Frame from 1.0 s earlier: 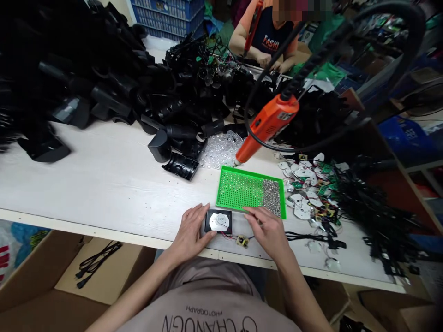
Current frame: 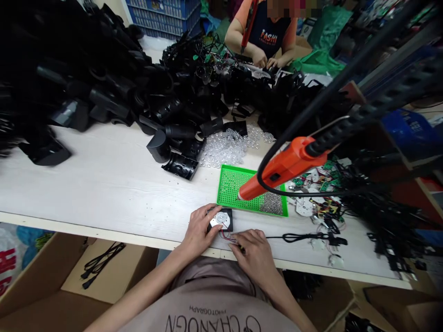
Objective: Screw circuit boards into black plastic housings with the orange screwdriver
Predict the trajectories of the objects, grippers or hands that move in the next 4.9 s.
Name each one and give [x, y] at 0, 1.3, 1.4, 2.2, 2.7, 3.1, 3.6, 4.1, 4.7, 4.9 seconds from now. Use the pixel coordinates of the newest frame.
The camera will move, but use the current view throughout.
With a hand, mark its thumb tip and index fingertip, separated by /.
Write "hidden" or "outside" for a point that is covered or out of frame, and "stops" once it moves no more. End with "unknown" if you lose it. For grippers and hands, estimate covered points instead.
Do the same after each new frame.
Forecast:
orange electric screwdriver: [284, 167] [258, 169] [258, 170] [291, 198] [276, 204] [269, 186] [262, 168] [285, 163] [268, 211] [264, 217]
left hand: [220, 224]/[221, 206] [221, 222]/[221, 212] [220, 222]/[221, 212] [221, 222]/[222, 211] [222, 223]/[221, 212] [223, 223]/[223, 213] [214, 225]/[211, 208] [215, 226]/[213, 208] stops
right hand: [231, 241]/[230, 238] [238, 175]/[222, 169] [236, 175]/[222, 170] [268, 206]/[251, 173] [250, 214]/[239, 191] unknown

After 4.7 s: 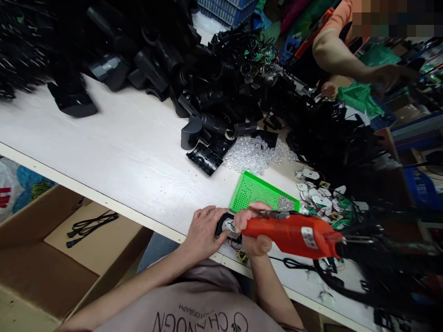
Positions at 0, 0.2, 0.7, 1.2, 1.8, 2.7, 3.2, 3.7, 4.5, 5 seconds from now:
orange electric screwdriver: [292, 234] [284, 237] [306, 195] [282, 186] [298, 235] [295, 245] [284, 248] [328, 244] [277, 184] [351, 240]
right hand: [265, 242]/[252, 209] [255, 242]/[243, 224] [287, 203]/[272, 178] [264, 191]/[255, 177] [282, 254]/[262, 204] [284, 260]/[261, 210] [262, 251]/[241, 227] [286, 236]/[268, 198] [261, 191]/[249, 175] [339, 255]/[302, 202]

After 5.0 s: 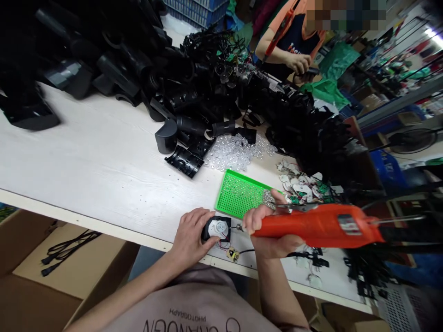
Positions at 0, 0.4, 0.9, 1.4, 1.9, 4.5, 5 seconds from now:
orange electric screwdriver: [315, 226] [285, 235] [281, 242] [301, 225] [319, 210] [266, 132] [266, 132]
left hand: [216, 234]/[216, 213] [218, 231]/[221, 218] [218, 231]/[220, 218] [217, 230]/[221, 218] [221, 243]/[219, 212] unknown
right hand: [305, 242]/[273, 195] [268, 247]/[254, 206] [261, 251]/[246, 215] unknown

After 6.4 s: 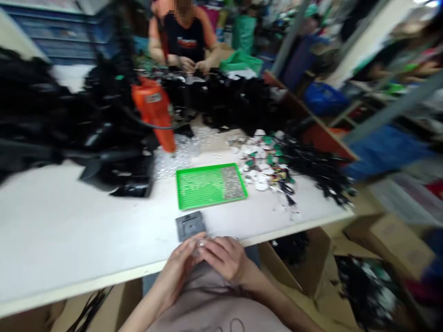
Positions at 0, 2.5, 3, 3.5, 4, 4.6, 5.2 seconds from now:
clear plastic lens: [201, 245] hidden hidden hidden hidden [193, 222] [193, 222]
white circuit board with driver and black cord: hidden hidden hidden hidden [289, 167] [298, 172] [301, 163]
right hand: [204, 258]/[199, 251] [315, 168]/[309, 168] [298, 173]/[292, 172] [327, 159]/[316, 157] [349, 132]/[339, 129] [368, 125]/[354, 125] outside/[427, 117]

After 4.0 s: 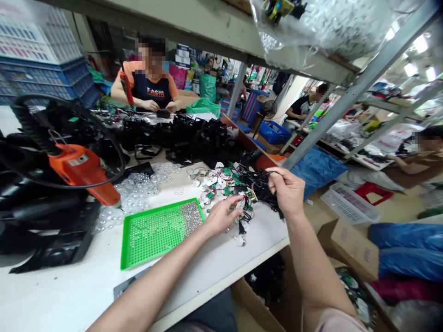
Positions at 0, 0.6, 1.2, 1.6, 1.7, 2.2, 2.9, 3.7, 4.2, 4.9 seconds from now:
square black plastic housing: [130, 285] [130, 285] [130, 285] [130, 285] [130, 285] [130, 285] [130, 285] [117, 310] [124, 304] [126, 299]
clear plastic lens: hidden [134, 290] [134, 290] [134, 290] [134, 290] [134, 290] [134, 290] [118, 311] hidden hidden
white circuit board with driver and black cord: [239, 204] [249, 207] [246, 200] [252, 196] [256, 198] [250, 180] [200, 255] [148, 310] [135, 299] [137, 297]
left hand: [241, 211]/[243, 198] [240, 213]/[244, 210] [243, 219]/[246, 208] [243, 205]/[243, 211] [249, 206]/[251, 211] [245, 210]/[239, 197] [193, 257]/[190, 272] [113, 317]/[114, 288] [136, 318]/[125, 287] [125, 302]/[129, 283]
right hand: [271, 173]/[266, 170] [286, 165]/[279, 164] [322, 159]/[314, 162] [296, 164]/[292, 164] [285, 163]/[280, 164] [309, 147]/[300, 150] [245, 217]/[242, 220] [157, 311]/[148, 317] [141, 310]/[133, 307] [140, 312]/[135, 302]

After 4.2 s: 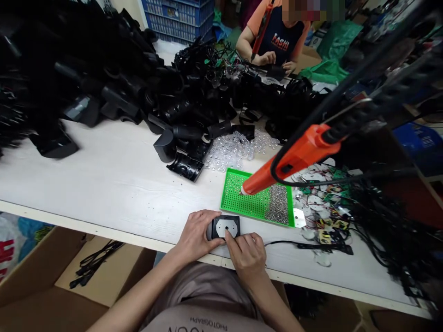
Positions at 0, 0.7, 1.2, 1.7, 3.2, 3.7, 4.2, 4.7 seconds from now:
orange electric screwdriver: [291, 160] [291, 160] [291, 160] [291, 160] [291, 160] [279, 144] [284, 159] [257, 170]
left hand: [223, 240]/[221, 215] [219, 225]/[222, 213] [219, 225]/[222, 213] [220, 224]/[222, 211] [218, 225]/[222, 212] [229, 234]/[230, 216] [229, 230]/[230, 218] [229, 230]/[230, 220]
right hand: [230, 239]/[226, 233] [230, 240]/[226, 230] [233, 237]/[232, 228] [273, 248]/[270, 237] [227, 237]/[228, 222] [248, 167]/[276, 134] [260, 167]/[256, 157] [239, 179]/[231, 169]

